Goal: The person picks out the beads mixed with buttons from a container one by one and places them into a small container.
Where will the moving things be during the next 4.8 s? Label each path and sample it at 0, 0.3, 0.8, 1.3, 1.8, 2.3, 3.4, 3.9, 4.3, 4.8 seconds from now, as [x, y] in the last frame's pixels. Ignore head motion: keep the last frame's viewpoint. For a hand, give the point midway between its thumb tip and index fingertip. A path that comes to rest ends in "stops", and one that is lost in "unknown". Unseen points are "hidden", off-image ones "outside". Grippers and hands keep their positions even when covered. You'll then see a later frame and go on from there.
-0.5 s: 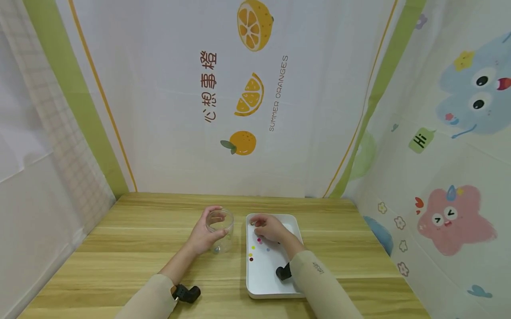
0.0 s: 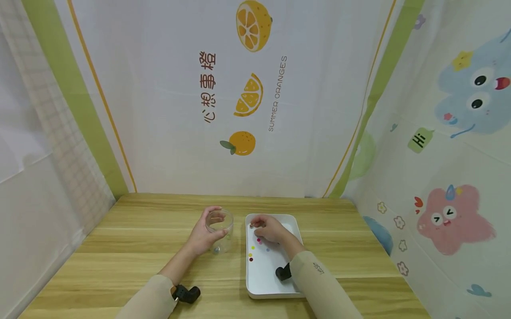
small translucent glass bead: [252, 225] [250, 228] [249, 231] [249, 231] [252, 226] [254, 223] [258, 214] [255, 211] [251, 209] [245, 208]
right hand: [249, 230] [247, 231] [246, 234] [246, 234] [248, 230] [250, 226] [253, 216] [251, 213] [247, 212] [241, 210]

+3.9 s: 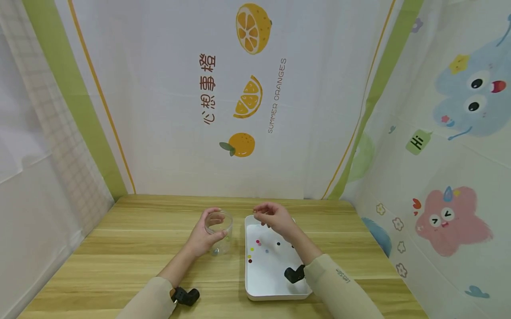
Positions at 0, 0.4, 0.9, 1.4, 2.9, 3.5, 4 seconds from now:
small translucent glass bead: [255, 213] [251, 210] [245, 209] [239, 209] hidden hidden hidden
right hand: [250, 214] [246, 213] [240, 211] [234, 212] [220, 215] [232, 214] [237, 217]

